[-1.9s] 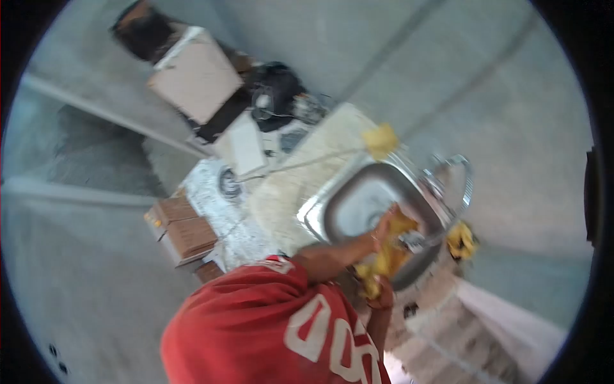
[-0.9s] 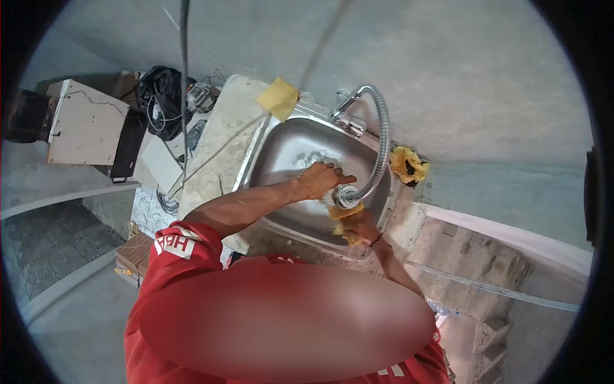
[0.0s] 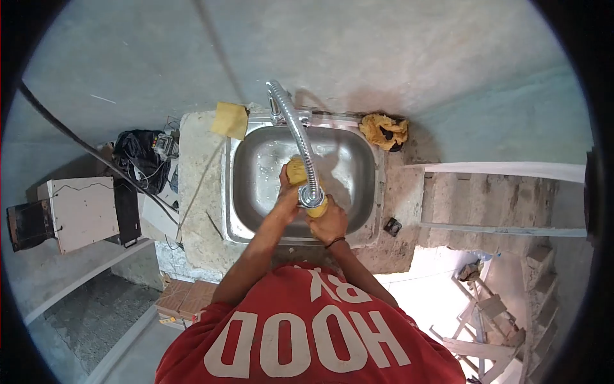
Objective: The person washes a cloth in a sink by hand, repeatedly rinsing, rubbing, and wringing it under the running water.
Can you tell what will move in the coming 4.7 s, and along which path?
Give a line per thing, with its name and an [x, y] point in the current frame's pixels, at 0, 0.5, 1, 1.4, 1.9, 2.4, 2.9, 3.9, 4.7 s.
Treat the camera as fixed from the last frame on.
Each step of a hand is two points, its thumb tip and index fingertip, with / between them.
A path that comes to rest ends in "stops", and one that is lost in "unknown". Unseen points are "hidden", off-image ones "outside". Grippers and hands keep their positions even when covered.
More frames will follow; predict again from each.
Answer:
wet yellow cloth: [303, 182] [308, 183] [304, 177] [297, 177] [301, 184] [305, 180] [314, 189] [331, 183] [326, 164]
left hand: [310, 181]/[291, 169] [294, 167]/[308, 163] [302, 158]/[315, 160] [278, 156]/[286, 158] [285, 181]/[300, 179] [284, 170]/[298, 162] [295, 166]/[319, 163] [321, 180]/[312, 167] [295, 166]/[300, 150]
right hand: [310, 216]/[322, 198] [302, 223]/[297, 213] [310, 200]/[297, 200] [319, 180]/[313, 176] [294, 207]/[318, 175] [317, 220]/[331, 191] [319, 216]/[305, 206] [338, 191]/[333, 186] [348, 191]/[360, 185]

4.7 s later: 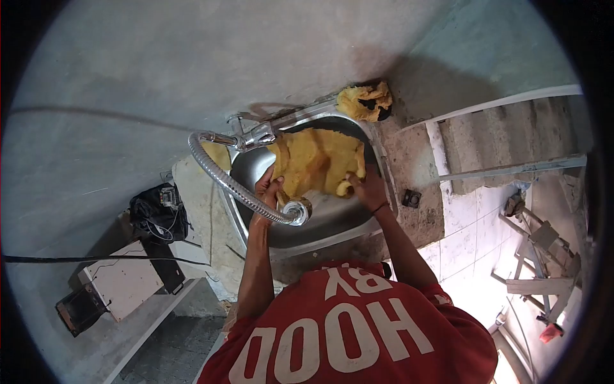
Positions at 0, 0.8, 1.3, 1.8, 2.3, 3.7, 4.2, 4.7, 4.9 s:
wet yellow cloth: [316, 161] [314, 184] [309, 188] [309, 185] [292, 191] [294, 190] [310, 211] [303, 214] [304, 215]
flexible chrome faucet spout: [217, 174] [217, 174] [217, 174] [216, 179] [229, 178] [234, 171] stops
left hand: [282, 179]/[282, 160] [310, 227]/[306, 214] [307, 214]/[303, 205] [303, 214]/[306, 200] [310, 212]/[308, 204] [310, 229]/[306, 204] [314, 226]/[304, 197] [307, 238]/[300, 216] [297, 235]/[296, 207]
right hand: [349, 179]/[362, 166] [328, 210]/[336, 187] [328, 197]/[330, 179] [278, 256]/[272, 243] [277, 248]/[274, 234] [323, 216]/[320, 196] [325, 224]/[320, 198] [322, 222]/[316, 189] [315, 219]/[318, 192]

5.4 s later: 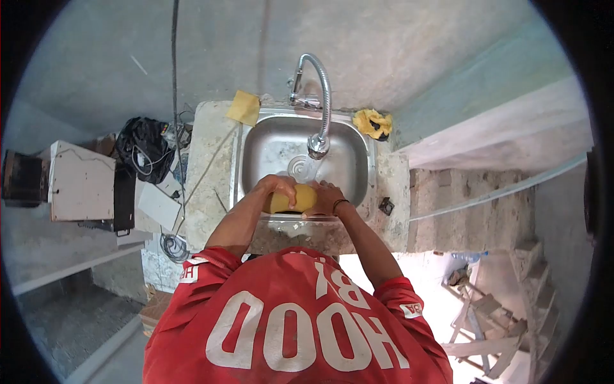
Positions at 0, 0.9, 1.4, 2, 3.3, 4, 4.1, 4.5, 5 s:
wet yellow cloth: [298, 197] [301, 166] [301, 167] [293, 165] [311, 169] [299, 174] [298, 176] [303, 187] [312, 170]
left hand: [292, 208]/[296, 199] [296, 153]/[305, 152] [300, 148]/[306, 147] [271, 141]/[285, 143] [295, 147]/[308, 148] [289, 141]/[307, 138] [297, 151]/[318, 151] [311, 188]/[312, 176] [291, 172]/[304, 154]
right hand: [306, 213]/[313, 183] [312, 190]/[329, 161] [304, 193]/[296, 191] [296, 194]/[300, 170] [309, 190]/[312, 172] [325, 173]/[326, 156] [327, 162]/[325, 148] [329, 181]/[324, 169] [320, 185]/[319, 174]

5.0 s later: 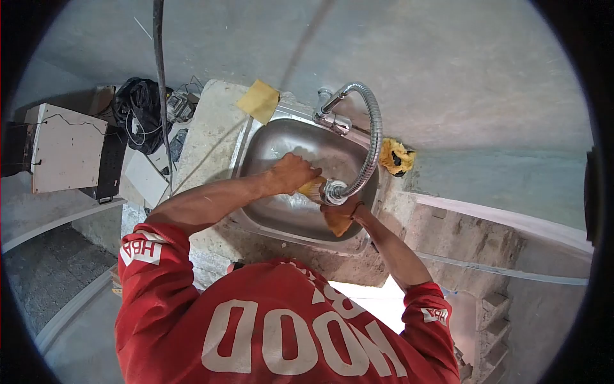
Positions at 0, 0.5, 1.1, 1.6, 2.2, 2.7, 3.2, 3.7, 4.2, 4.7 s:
wet yellow cloth: [317, 192] [327, 189] [310, 182] [312, 197] [308, 179] [316, 188] [295, 200] [311, 199] [329, 187] [331, 191]
left hand: [294, 192]/[313, 176] [327, 189]/[326, 168] [298, 187]/[307, 162] [296, 217]/[295, 190] [302, 166]/[297, 158] [320, 179]/[326, 159] [299, 225]/[306, 187] [306, 185]/[320, 182] [314, 189]/[325, 180] [333, 190]/[337, 174]
right hand: [320, 208]/[322, 195] [340, 192]/[319, 185] [323, 173]/[311, 181] [328, 190]/[302, 198] [304, 220]/[311, 197] [311, 224]/[316, 202] [312, 200]/[314, 181] [341, 174]/[339, 161] [333, 210]/[328, 194] [334, 193]/[321, 193]

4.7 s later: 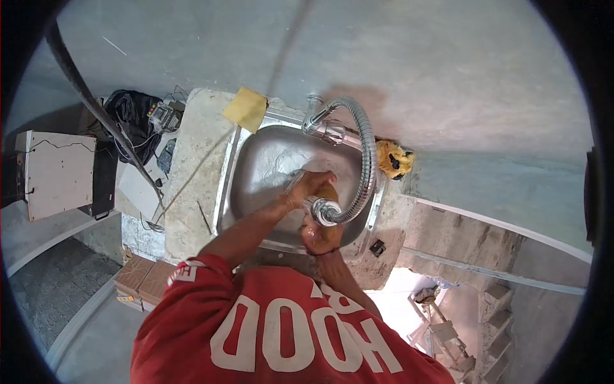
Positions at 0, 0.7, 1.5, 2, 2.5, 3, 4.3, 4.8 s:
wet yellow cloth: [326, 202] [308, 204] [302, 207] [297, 200] [310, 201] [305, 190] [318, 208] [308, 198]
left hand: [328, 199]/[332, 183] [316, 176]/[299, 159] [318, 219]/[310, 198] [292, 188]/[283, 174] [297, 180]/[317, 177] [319, 193]/[300, 170] [306, 201]/[295, 177] [280, 194]/[275, 179]
right hand: [328, 205]/[315, 206] [306, 239]/[322, 219] [294, 213]/[306, 197] [319, 224]/[331, 202] [309, 241]/[320, 222] [300, 229]/[315, 205] [343, 195]/[334, 187] [350, 201]/[351, 193]

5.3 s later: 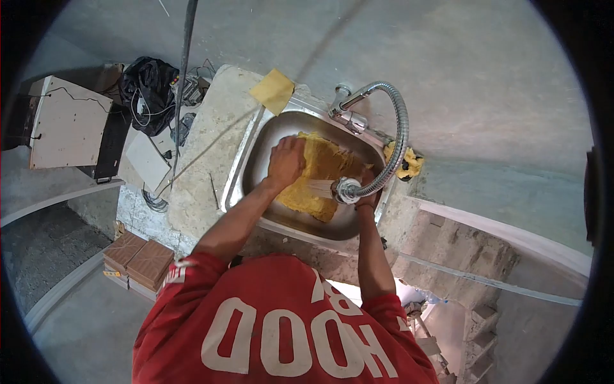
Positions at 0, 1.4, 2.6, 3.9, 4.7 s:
wet yellow cloth: [318, 177] [306, 190] [307, 185] [309, 178] [312, 191]
left hand: [303, 158]/[299, 141] [292, 177]/[299, 164] [297, 191]/[308, 170] [292, 140]/[313, 153] [292, 147]/[319, 155]
right hand: [352, 175]/[361, 168] [335, 181]/[336, 179] [325, 196]/[329, 178] [309, 201]/[315, 185] [315, 221]/[303, 211]

